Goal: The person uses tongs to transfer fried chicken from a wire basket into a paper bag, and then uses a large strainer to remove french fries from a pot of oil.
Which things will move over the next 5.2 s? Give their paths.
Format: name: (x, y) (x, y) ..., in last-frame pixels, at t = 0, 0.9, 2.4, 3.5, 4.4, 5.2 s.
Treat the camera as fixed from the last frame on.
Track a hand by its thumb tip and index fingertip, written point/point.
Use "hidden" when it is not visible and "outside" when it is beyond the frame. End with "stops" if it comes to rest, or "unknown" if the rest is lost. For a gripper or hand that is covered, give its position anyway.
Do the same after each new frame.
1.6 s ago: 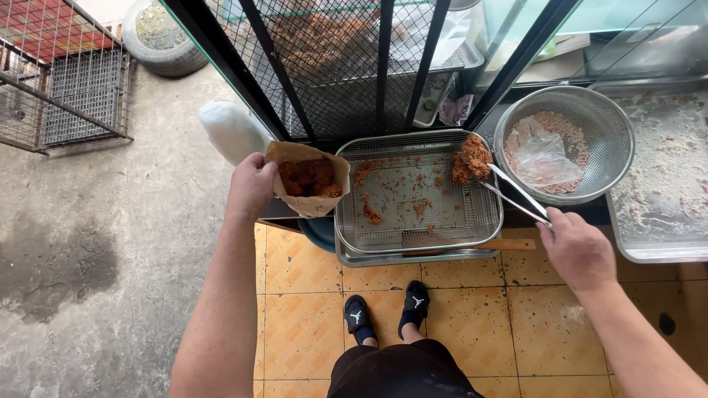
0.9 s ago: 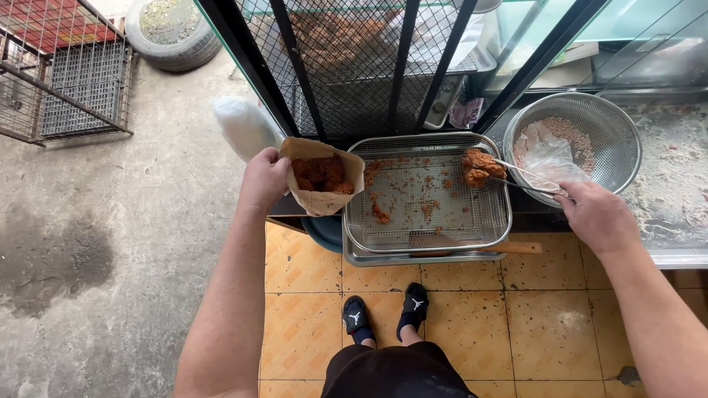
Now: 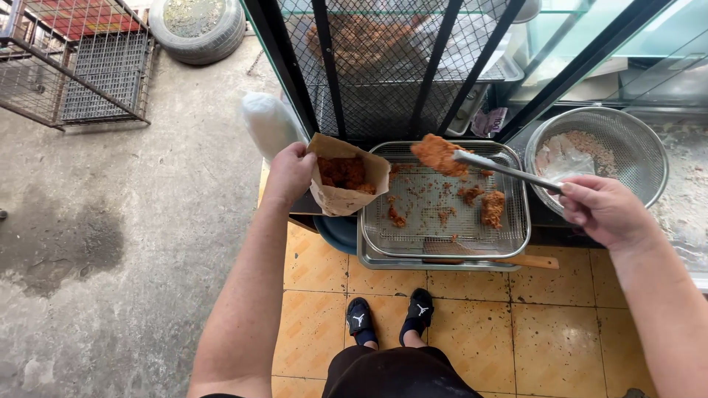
metal tongs: (512, 172) (545, 207) (408, 191) (484, 193) (485, 204) (485, 204)
large fried chicken piece: (439, 155) (350, 161) hidden hidden hidden hidden
medium fried chicken piece: (492, 209) (492, 209) (341, 173) hidden hidden hidden
small fried chicken piece: (470, 195) (470, 195) hidden (425, 162) hidden hidden
right hand: (570, 185)/(560, 188) (579, 232)/(583, 226) (437, 211)/(438, 196) (519, 214)/(515, 206) (463, 159)/(458, 134) (375, 222)/(386, 183)

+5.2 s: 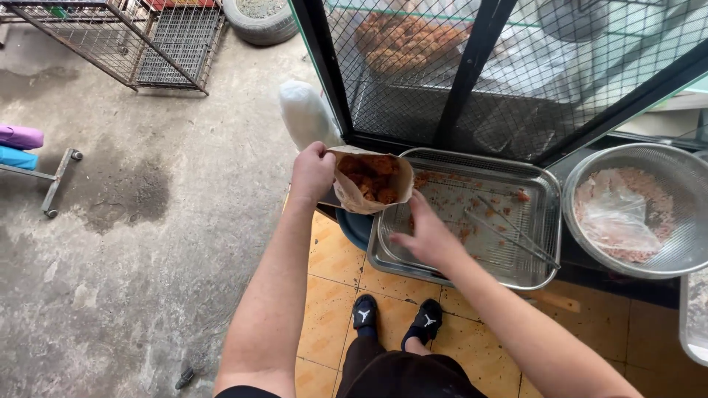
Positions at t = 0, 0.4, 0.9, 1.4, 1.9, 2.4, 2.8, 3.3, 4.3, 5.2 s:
brown paper bag: (371, 181) (361, 172) (354, 149) (355, 134) (367, 133) (387, 143) stops
left hand: (327, 153)/(327, 153) (342, 156)/(345, 151) (338, 153)/(340, 161) (363, 173)/(349, 140) (379, 191)/(344, 156) (500, 208)/(505, 188) (686, 256)/(691, 240) outside (497, 272)/(491, 257) (550, 354)/(542, 328)
right hand: (390, 235)/(410, 196) (383, 179)/(384, 163) (378, 127)/(368, 126) (384, 117)/(387, 104) (478, 196)/(477, 187) outside/(701, 269) outside outside (648, 271)/(641, 273) outside

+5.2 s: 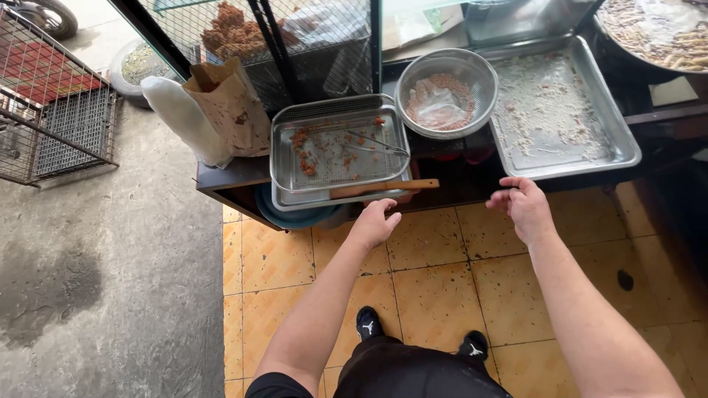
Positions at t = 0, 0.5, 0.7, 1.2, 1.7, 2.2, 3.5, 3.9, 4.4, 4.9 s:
black-framed sliding mesh door: (326, 50) (326, 50) (326, 50) (326, 50) (326, 50) (326, 50) (324, 25) (311, 11) (278, 2) (278, 2)
left hand: (399, 214)/(394, 202) (507, 253)/(494, 237) (547, 257)/(533, 241) (562, 247)/(547, 232) (462, 230)/(447, 215) (324, 189)/(316, 182) (219, 119)/(202, 97) (269, 115)/(262, 91) (310, 97)/(306, 74) (320, 99)/(314, 75)
right hand: (512, 185)/(501, 184) (623, 214)/(614, 204) (671, 233)/(660, 222) (676, 234)/(664, 226) (605, 208)/(593, 202) (507, 175)/(501, 170) (356, 74)/(370, 56) (362, 81)/(378, 60) (346, 64)/(344, 54) (340, 79)/(344, 73)

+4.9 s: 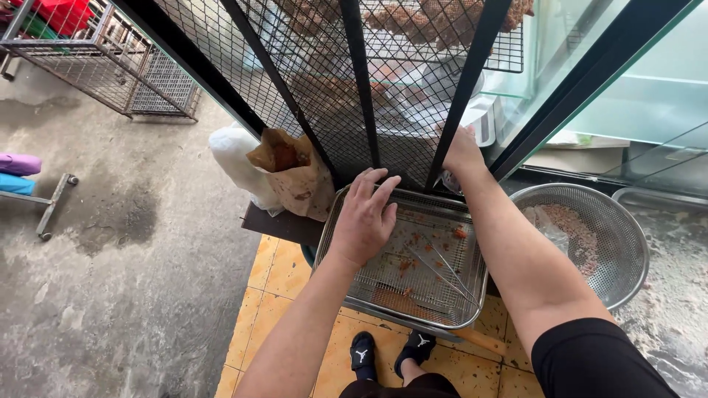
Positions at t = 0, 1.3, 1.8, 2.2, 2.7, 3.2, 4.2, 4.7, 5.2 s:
black-framed sliding mesh door: (371, 97) (434, 102) (453, 101) (449, 126) stops
translucent plastic bag: (448, 113) (505, 236) outside (606, 214) (476, 243) (341, 275) (300, 285) (369, 270) (428, 281)
left hand: (393, 206)/(396, 177) (486, 172)/(471, 143) (524, 224)/(501, 169) (513, 251)/(522, 245) (428, 215)/(438, 227) (359, 226)/(367, 237) (339, 250)/(326, 268) (379, 250)/(387, 250) (461, 284)/(465, 284)
right hand: (430, 141)/(437, 131) (561, 291)/(556, 278) outside outside (534, 235)/(548, 232) (368, 270)/(379, 252) (339, 272)/(340, 254) (400, 272)/(401, 275) (469, 286)/(465, 281)

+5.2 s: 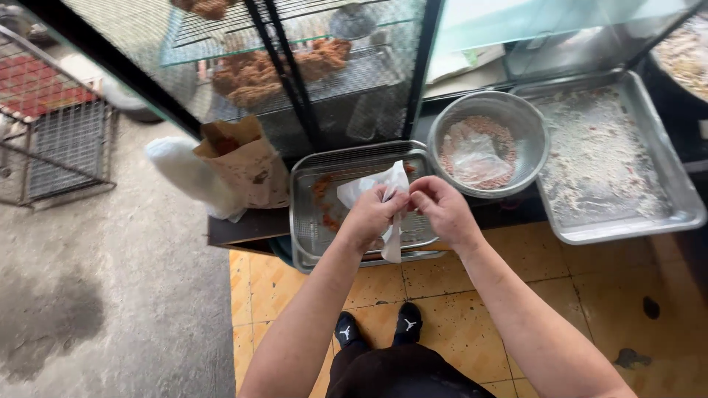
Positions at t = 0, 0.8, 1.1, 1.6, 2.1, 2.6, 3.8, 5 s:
translucent plastic bag: (382, 205) (521, 216) (625, 206) outside outside outside outside outside
left hand: (407, 195)/(411, 197) (569, 196)/(564, 204) (694, 192)/(676, 201) outside outside outside outside outside
right hand: (414, 193)/(410, 192) (568, 206)/(568, 210) (684, 200)/(676, 204) outside outside outside outside outside

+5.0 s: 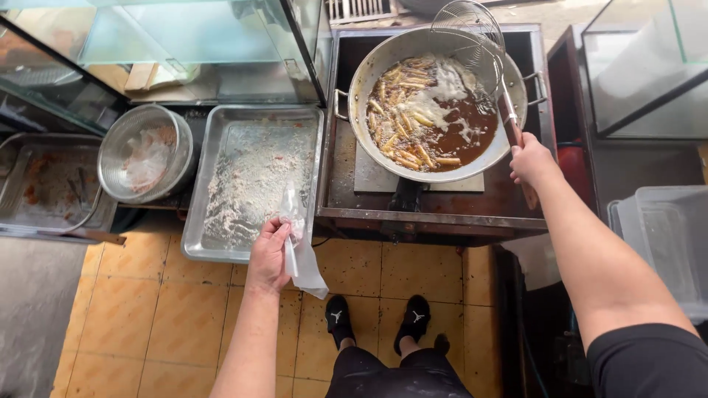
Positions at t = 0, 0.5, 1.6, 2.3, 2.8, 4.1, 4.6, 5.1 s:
translucent plastic bag: (300, 245) (314, 251) (291, 253) (315, 256) (330, 241) (317, 248) (308, 256) (329, 280)
wire strainer with wooden handle: (470, 46) (439, 71) (389, 137) (486, 81) (469, 96) (425, 88) (463, 111) (501, 156)
french fries: (412, 116) (414, 123) (392, 138) (422, 131) (432, 123) (409, 123) (398, 122) (410, 130)
left hand: (285, 226)/(286, 221) (297, 235)/(299, 230) (288, 232)/(289, 229) (301, 228)/(302, 223) (311, 231)/(311, 227) (283, 230)/(282, 226) (275, 236)/(275, 231) (309, 251)/(310, 248)
right hand: (513, 147)/(514, 138) (514, 166)/(507, 162) (495, 238)/(493, 210) (534, 185)/(544, 168) (481, 200)/(478, 200) (492, 197)/(502, 165) (518, 244)/(535, 215) (567, 278)/(587, 250)

